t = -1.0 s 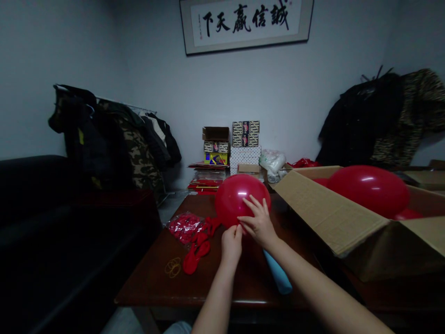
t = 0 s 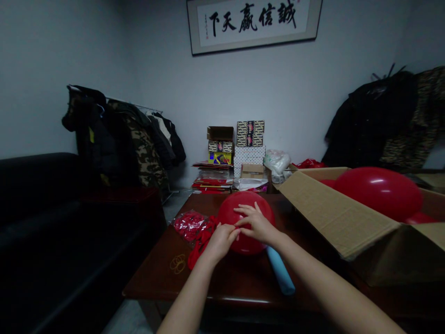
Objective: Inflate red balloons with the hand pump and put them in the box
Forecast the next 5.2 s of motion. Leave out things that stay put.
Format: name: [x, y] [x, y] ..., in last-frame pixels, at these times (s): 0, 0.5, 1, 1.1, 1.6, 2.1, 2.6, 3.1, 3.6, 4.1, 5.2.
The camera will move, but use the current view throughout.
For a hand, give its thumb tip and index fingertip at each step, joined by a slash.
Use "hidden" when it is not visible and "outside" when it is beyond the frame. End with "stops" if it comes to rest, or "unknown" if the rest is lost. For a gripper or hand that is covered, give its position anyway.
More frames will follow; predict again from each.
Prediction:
large inflated red balloon: [247, 221] [247, 221] [242, 220] [245, 220] [238, 220] [244, 220] [246, 219] [238, 224] [233, 222] [232, 222] [242, 223]
left hand: [239, 230]/[239, 241] [237, 232]/[238, 233] [235, 228]/[237, 230] [237, 230]/[238, 232] [233, 226]/[233, 222] [234, 228]/[234, 230] [231, 228]/[232, 231] [216, 219]/[217, 223] [237, 237]/[236, 222] [235, 229]/[237, 229] [240, 227]/[242, 229]

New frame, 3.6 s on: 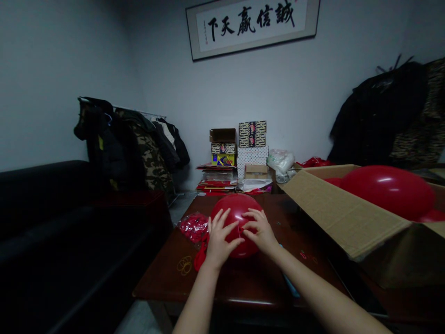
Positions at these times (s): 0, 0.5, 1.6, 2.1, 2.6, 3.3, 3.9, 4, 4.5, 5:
large inflated red balloon: [237, 224] [236, 224] [246, 224] [245, 224] [240, 228] [233, 229] [235, 227] [237, 226] [241, 226] [248, 227]
thin rubber band: [238, 231] [240, 229] hidden hidden hidden [256, 216] [246, 224] hidden hidden hidden
left hand: [241, 239]/[240, 223] [239, 230]/[241, 230] [244, 228]/[246, 230] [247, 228]/[251, 231] [243, 229]/[245, 231] [249, 231]/[251, 235] [244, 228]/[246, 229] [244, 228]/[245, 229] [244, 230]/[244, 230] [240, 225]/[245, 227]
right hand: [243, 231]/[243, 231] [244, 231]/[241, 229] [248, 225]/[247, 226] [250, 227]/[249, 229] [260, 223]/[258, 229] [261, 206]/[264, 216] [248, 232]/[246, 218] [248, 235]/[244, 220] [245, 228]/[239, 222] [243, 228]/[238, 225]

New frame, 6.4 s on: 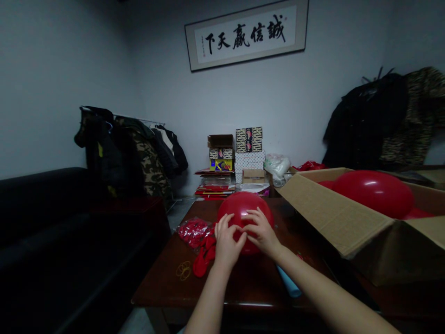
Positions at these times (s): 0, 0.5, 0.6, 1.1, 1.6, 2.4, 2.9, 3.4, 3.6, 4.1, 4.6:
large inflated red balloon: [245, 222] [247, 226] [245, 225] [235, 227] [238, 223] [242, 224] [248, 215] [293, 179] [339, 160] [436, 154] outside
left hand: [243, 234]/[243, 232] [239, 234]/[243, 233] [240, 235]/[244, 233] [239, 236]/[243, 233] [239, 236]/[242, 235] [238, 236]/[242, 235] [250, 237]/[253, 237] [287, 219]/[291, 220] [324, 208]/[329, 209] [412, 212]/[419, 214] [424, 218]/[432, 218]
right hand: [246, 234]/[242, 231] [248, 234]/[247, 232] [249, 234]/[246, 233] [247, 233]/[246, 233] [250, 235]/[248, 234] [250, 237]/[248, 229] [260, 238]/[269, 204] [304, 212]/[316, 178] [353, 201]/[371, 163] outside outside

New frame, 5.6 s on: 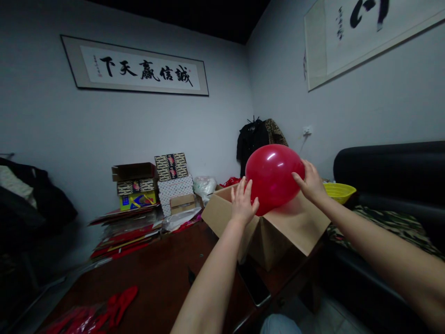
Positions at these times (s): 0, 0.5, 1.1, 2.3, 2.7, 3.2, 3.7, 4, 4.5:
large inflated red balloon: [274, 177] [275, 178] [273, 174] [275, 176] [274, 175] [262, 182] stops
left hand: [255, 199]/[252, 181] [253, 204]/[250, 185] [249, 205]/[245, 185] [258, 198]/[257, 180] [251, 203]/[251, 186] [213, 253]/[213, 229] outside outside outside
right hand: [293, 174]/[300, 159] [288, 178]/[291, 165] [282, 176]/[286, 163] [276, 182]/[274, 169] [265, 191]/[261, 177] [225, 245]/[215, 226] outside/[149, 323] outside outside

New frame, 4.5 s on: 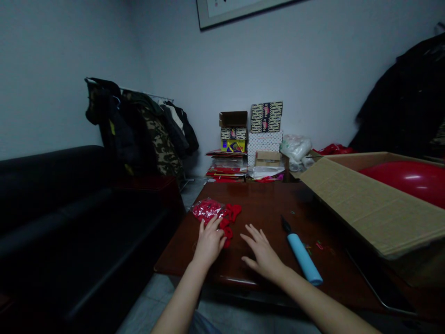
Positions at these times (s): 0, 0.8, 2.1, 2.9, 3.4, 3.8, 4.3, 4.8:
small red balloon: [217, 232] [269, 233] [263, 230] [264, 231] [264, 231] [264, 232] [262, 229] [255, 213]
blue hand pump: [302, 256] [302, 256] [304, 289] [296, 286] [295, 284] [294, 284] [290, 284] [302, 301]
left hand: [225, 238]/[226, 239] [263, 240]/[260, 235] [264, 234]/[266, 236] [267, 235]/[270, 238] [267, 236]/[270, 238] [269, 238]/[271, 237] [264, 231]/[266, 236] [261, 223]/[262, 226]
right hand: [246, 259]/[241, 236] [276, 229]/[278, 222] [306, 306]/[307, 292] [293, 290]/[296, 283] [292, 286]/[293, 276] [292, 289]/[293, 278] [289, 292]/[291, 283] [314, 313]/[304, 309]

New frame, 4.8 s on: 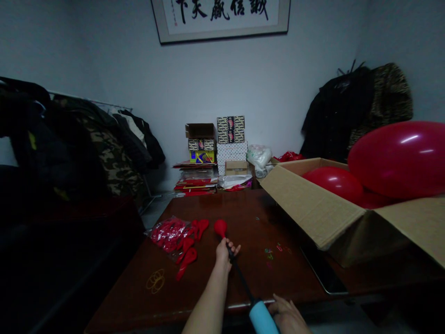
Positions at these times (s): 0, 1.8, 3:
blue hand pump: [263, 318] [243, 299] [248, 310]
left hand: [226, 238]/[227, 242] [226, 246]/[229, 252] [226, 244]/[229, 253]
right hand: [275, 328]/[267, 326] [242, 306]/[246, 297] [247, 315]/[250, 305]

